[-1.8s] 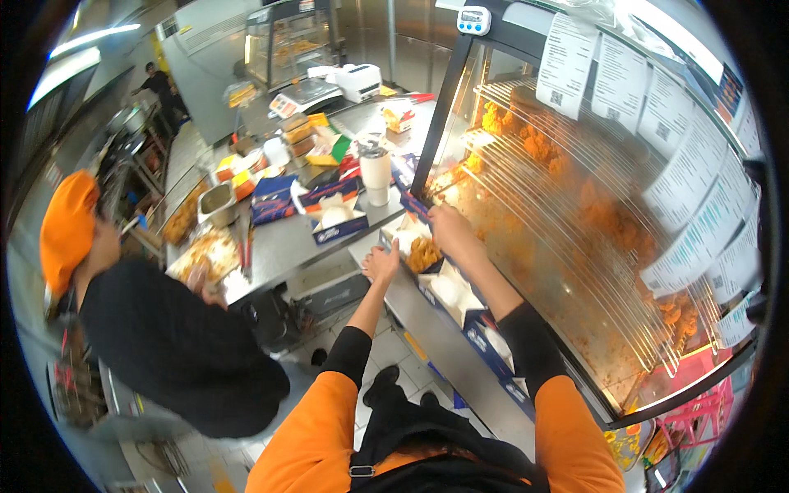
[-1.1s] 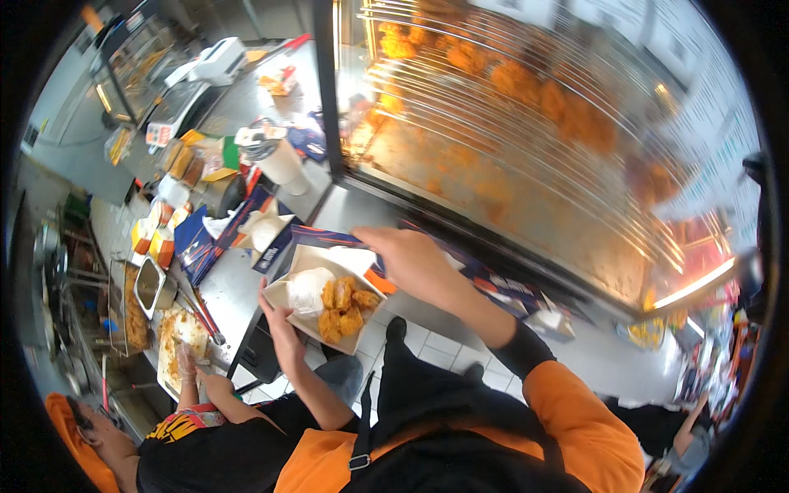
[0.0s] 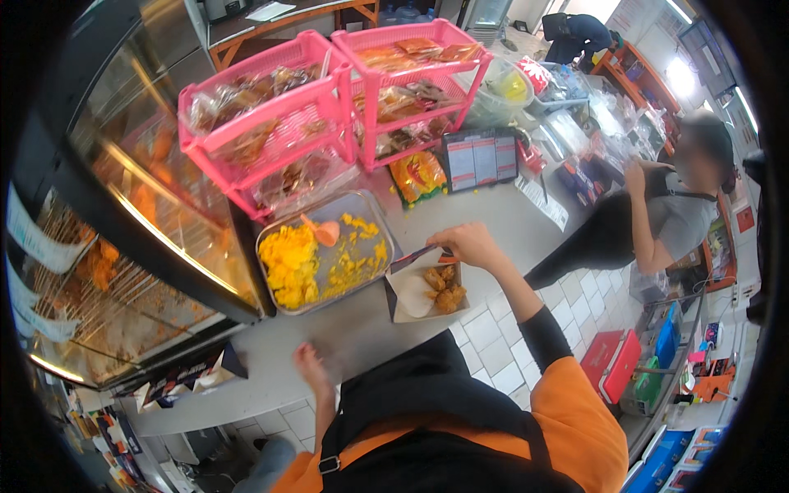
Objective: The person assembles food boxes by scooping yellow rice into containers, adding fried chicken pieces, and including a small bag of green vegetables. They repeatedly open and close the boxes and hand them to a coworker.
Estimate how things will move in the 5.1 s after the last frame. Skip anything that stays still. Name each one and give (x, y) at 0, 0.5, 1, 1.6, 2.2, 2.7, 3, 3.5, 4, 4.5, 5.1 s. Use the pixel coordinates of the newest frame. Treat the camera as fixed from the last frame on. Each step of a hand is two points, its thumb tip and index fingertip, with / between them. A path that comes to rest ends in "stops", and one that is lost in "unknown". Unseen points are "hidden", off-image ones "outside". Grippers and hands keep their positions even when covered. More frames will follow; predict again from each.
navy printed takeaway box with chicken and rice: (427, 287) (448, 257) stops
small bag of green vegetables: hidden hidden (507, 50) (503, 262) (460, 290) (231, 399) (181, 399) hidden hidden hidden hidden
left hand: (308, 347)/(305, 343) (334, 371)/(329, 371) (435, 279)/(415, 278) (458, 259)/(459, 263) (428, 294)/(419, 281) (213, 370)/(209, 379) (209, 407)/(213, 400) (188, 389)/(180, 392) (219, 295)/(197, 297) (318, 222)/(292, 207) (430, 237)/(398, 188)
right hand: (443, 252)/(431, 242) (475, 97)/(474, 94) (506, 62)/(508, 61) (491, 241)/(488, 243) (437, 271)/(434, 271) (232, 386)/(216, 373) (199, 396)/(190, 396) (219, 423)/(210, 418) (475, 90)/(476, 88) (471, 110)/(472, 113) (502, 195)/(493, 195)

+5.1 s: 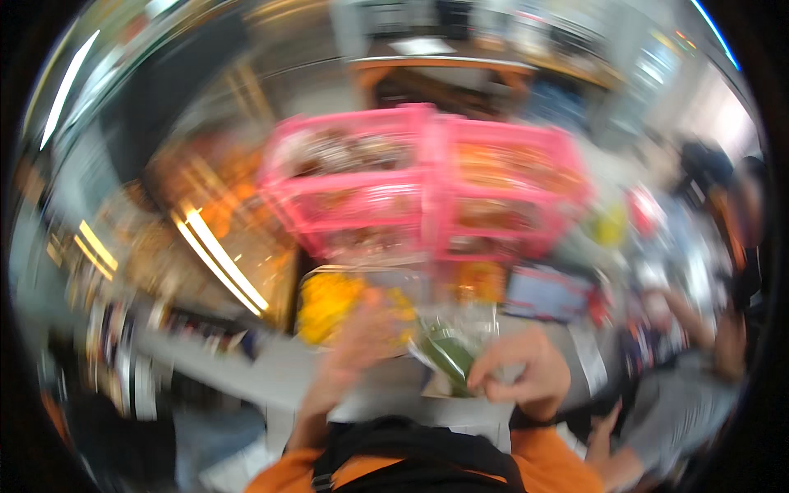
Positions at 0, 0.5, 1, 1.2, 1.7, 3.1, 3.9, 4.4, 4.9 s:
small bag of green vegetables: hidden hidden (140, 317) (164, 312) stops
small bag of green vegetables: (451, 348) (214, 370) (155, 327) (169, 327) (308, 389) hidden hidden hidden hidden
left hand: (407, 373)/(405, 320) (203, 360)/(206, 351) (144, 318)/(148, 319) (167, 307)/(156, 307) (166, 330)/(169, 337) (197, 368)/(198, 365) (263, 418)/(277, 414) outside unknown
right hand: (492, 372)/(482, 370) (227, 374)/(217, 375) (158, 334)/(158, 312) (174, 329)/(174, 310) (317, 401)/(328, 383) (649, 225)/(653, 227) outside (684, 393)/(685, 394) (690, 424)/(684, 422)

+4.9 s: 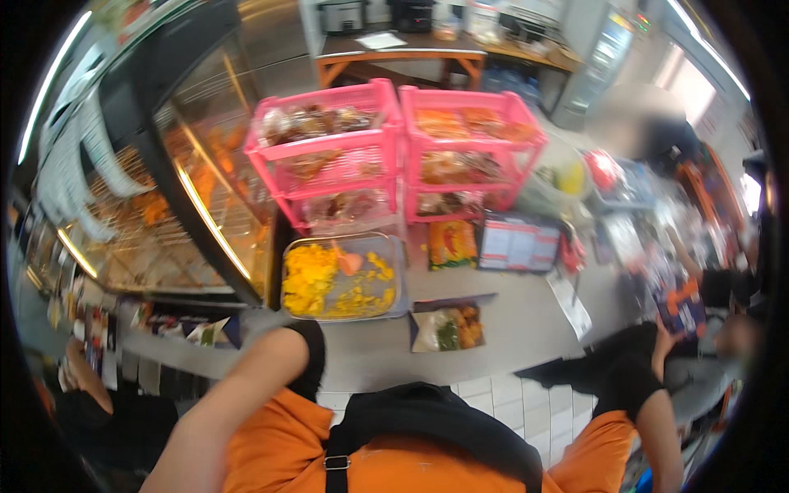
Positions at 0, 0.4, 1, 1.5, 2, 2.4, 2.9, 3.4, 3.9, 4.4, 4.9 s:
small brown sauce packet: hidden hidden (357, 82) (471, 322) (466, 329) stops
small brown sauce packet: hidden hidden hidden (379, 334) (369, 349) stops
small pink plastic scoop: (349, 263) (349, 263) (349, 263) (349, 263) (349, 263) (351, 264) (343, 291) (321, 306) (357, 292) (475, 314) (457, 296)
right hand: (694, 313)/(686, 315) (347, 101)/(343, 101) (353, 91)/(348, 93) (465, 320)/(470, 322) (442, 290)/(442, 286) (336, 244)/(343, 246) (336, 293)/(339, 290) (323, 309)/(328, 307) (385, 289)/(381, 291) (486, 333)/(486, 331) (476, 306)/(472, 305)

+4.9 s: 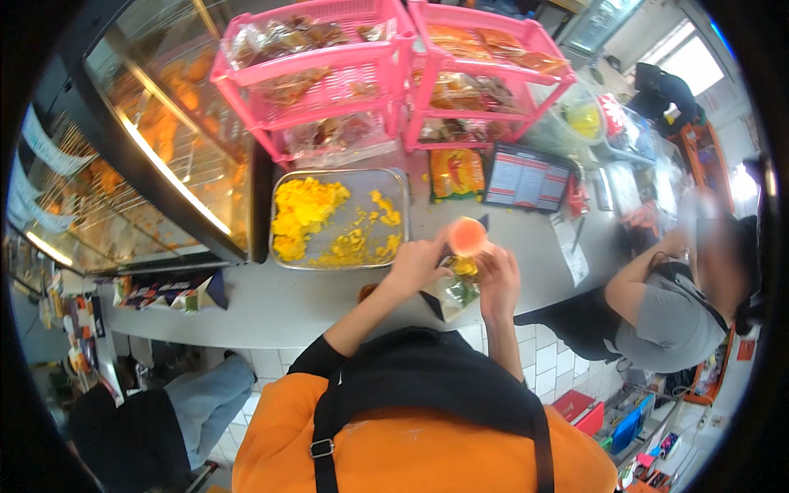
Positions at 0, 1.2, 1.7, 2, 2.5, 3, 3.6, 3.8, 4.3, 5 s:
navy printed takeaway box with chicken and rice: (454, 283) (481, 299) (479, 281) (483, 284) (494, 287) (516, 274) (511, 286) (506, 288) (501, 281) (500, 270)
small pink plastic scoop: (466, 237) (361, 204) stops
left hand: (445, 256)/(438, 234) (466, 312)/(453, 288) (479, 239)/(458, 247) (463, 241)/(450, 260) (491, 253)/(467, 242) (515, 255)/(506, 230) (515, 268)/(513, 238) (516, 269)/(517, 239) (483, 234)/(474, 218) (385, 256)/(376, 231)
right hand: (491, 252)/(485, 250) (520, 336)/(500, 320) (525, 255)/(511, 267) (526, 254)/(517, 268) (529, 261)/(528, 256) (579, 206)/(579, 205) (571, 227)/(569, 232) (517, 275)/(523, 278) (522, 281)/(518, 277) (523, 245)/(527, 230)

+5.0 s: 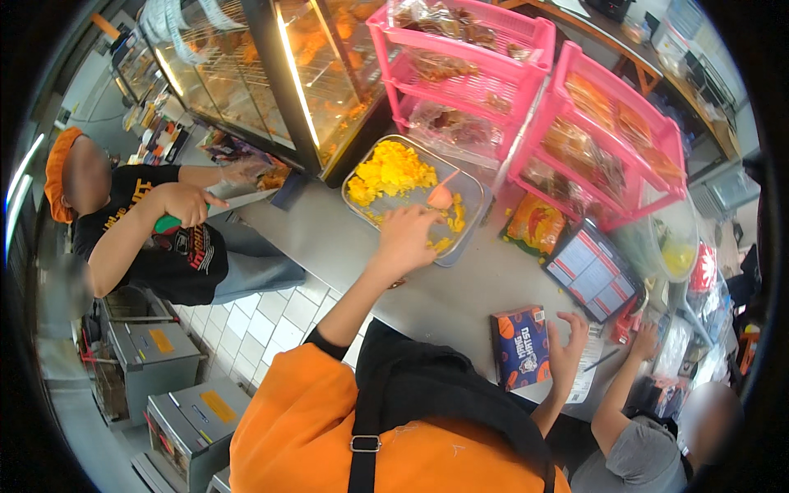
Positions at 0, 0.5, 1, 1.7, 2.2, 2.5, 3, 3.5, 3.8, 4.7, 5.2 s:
navy printed takeaway box with chicken and rice: (277, 182) (277, 182) (277, 178) (294, 191) (330, 241) (327, 250) (327, 250) (327, 250) (327, 250) (327, 250) (335, 237)
small brown sauce packet: (396, 283) (361, 260) (325, 235) (270, 218) (292, 228) (320, 242) stops
small pink plastic scoop: (440, 196) (440, 196) (440, 196) (440, 196) (440, 196) (440, 196) (432, 206) (422, 214) (402, 206) (404, 211) (349, 243)
left hand: (427, 246)/(434, 222) (325, 330)/(333, 334) (252, 193)/(256, 190) (266, 203)/(264, 201) (296, 255)/(281, 241) (301, 253)/(284, 237) (396, 246)/(388, 242) (396, 245)/(394, 247) (390, 232)/(392, 236) (392, 242)/(386, 216) (317, 217)/(321, 191)
right hand: (547, 325)/(560, 314) (386, 282)/(382, 266) (336, 236)/(335, 232) (279, 211)/(278, 209) (297, 237)/(296, 235) (448, 188)/(446, 176) (438, 215)/(456, 218) (416, 214)/(424, 210) (406, 210)/(406, 208) (417, 199)/(414, 200) (356, 247)/(352, 242)

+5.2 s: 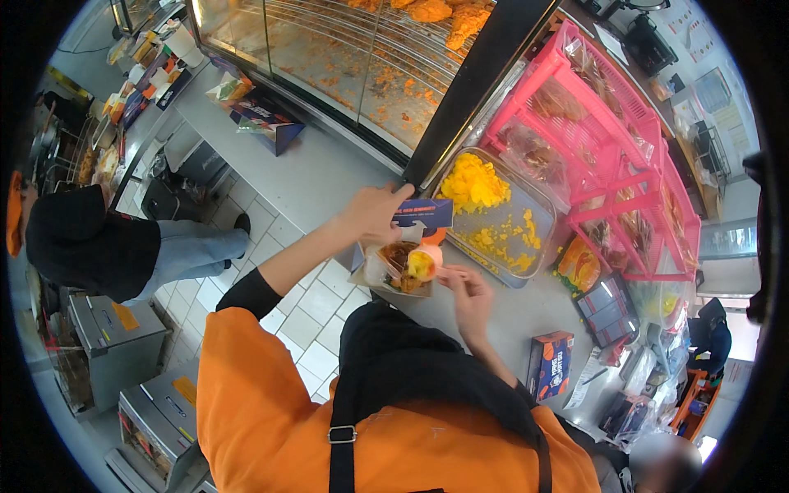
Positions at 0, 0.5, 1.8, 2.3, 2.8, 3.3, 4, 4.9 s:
navy printed takeaway box with chicken and rice: (404, 250) (400, 263) (431, 323) (432, 311) (506, 347) (562, 371) (552, 390) hidden
small pink plastic scoop: (425, 261) (488, 216) (517, 208) stops
left hand: (398, 229)/(404, 197) (372, 245)/(379, 223) (417, 329)/(420, 296) (443, 273)/(421, 260) (533, 323)/(528, 319) (591, 357)/(589, 352) (597, 379)/(595, 373) (365, 243)/(373, 244)
right hand: (452, 275)/(446, 269) (477, 257)/(480, 243) (460, 370)/(446, 346) (489, 299)/(484, 306) (550, 348)/(542, 351) (611, 360)/(609, 352) (574, 392)/(561, 375) (617, 312)/(618, 314)

